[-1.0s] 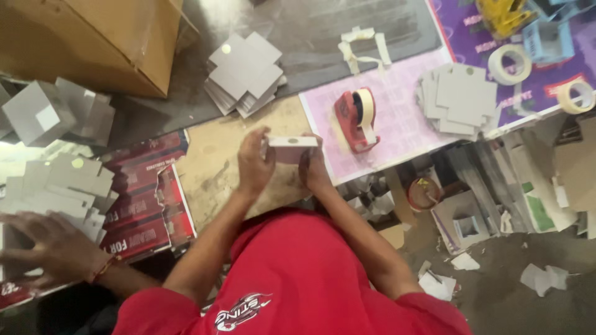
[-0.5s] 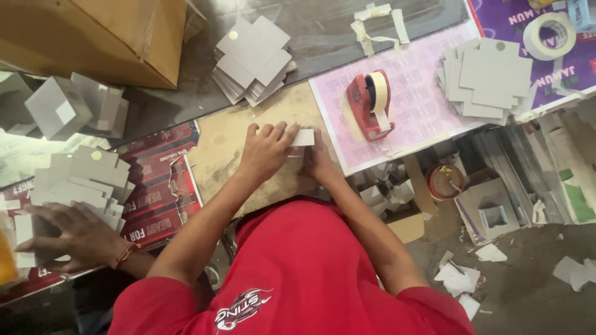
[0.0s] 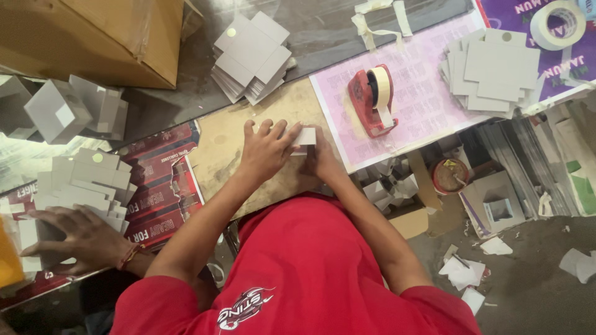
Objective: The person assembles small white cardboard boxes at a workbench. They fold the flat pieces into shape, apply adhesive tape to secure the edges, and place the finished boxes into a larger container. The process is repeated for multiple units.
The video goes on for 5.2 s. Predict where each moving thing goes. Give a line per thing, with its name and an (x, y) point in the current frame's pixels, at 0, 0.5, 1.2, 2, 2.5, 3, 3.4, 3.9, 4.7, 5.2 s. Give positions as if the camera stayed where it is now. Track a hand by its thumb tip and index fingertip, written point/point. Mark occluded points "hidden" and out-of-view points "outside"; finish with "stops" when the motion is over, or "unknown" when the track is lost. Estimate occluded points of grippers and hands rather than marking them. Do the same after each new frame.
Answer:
short strip of masking tape: hidden hidden hidden hidden (377, 119) (410, 153) (410, 127) (415, 137) (381, 151) (331, 124)
short strip of masking tape: hidden hidden hidden hidden hidden hidden hidden (385, 131) (351, 160) (311, 147)
left hand: (296, 145)/(299, 123) (300, 153)/(301, 131) (296, 156)/(299, 136) (295, 156)/(297, 137) (293, 156)/(295, 135) (294, 157)/(296, 138) (293, 157)/(294, 136) (294, 157)/(296, 136) stops
right hand: (307, 141)/(304, 124) (304, 150)/(307, 127) (390, 123)/(394, 119) (403, 142)/(405, 145) (384, 118)/(399, 105) (396, 152)/(411, 144) (386, 123)/(405, 129) (388, 142)/(409, 138) (348, 165)/(365, 150) (314, 147)/(327, 121)

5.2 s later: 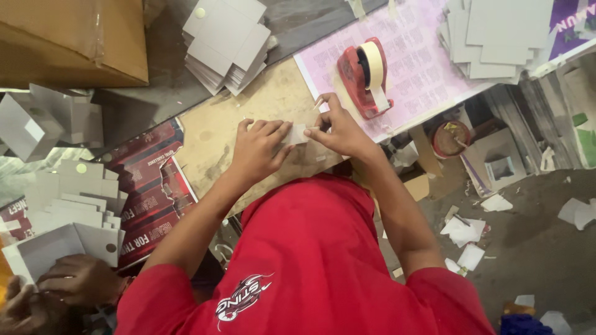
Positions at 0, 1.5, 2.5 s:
short strip of masking tape: (323, 107) (311, 112) (319, 120)
right hand: (307, 133)/(318, 104) (306, 130)/(305, 113) (315, 124)/(315, 120)

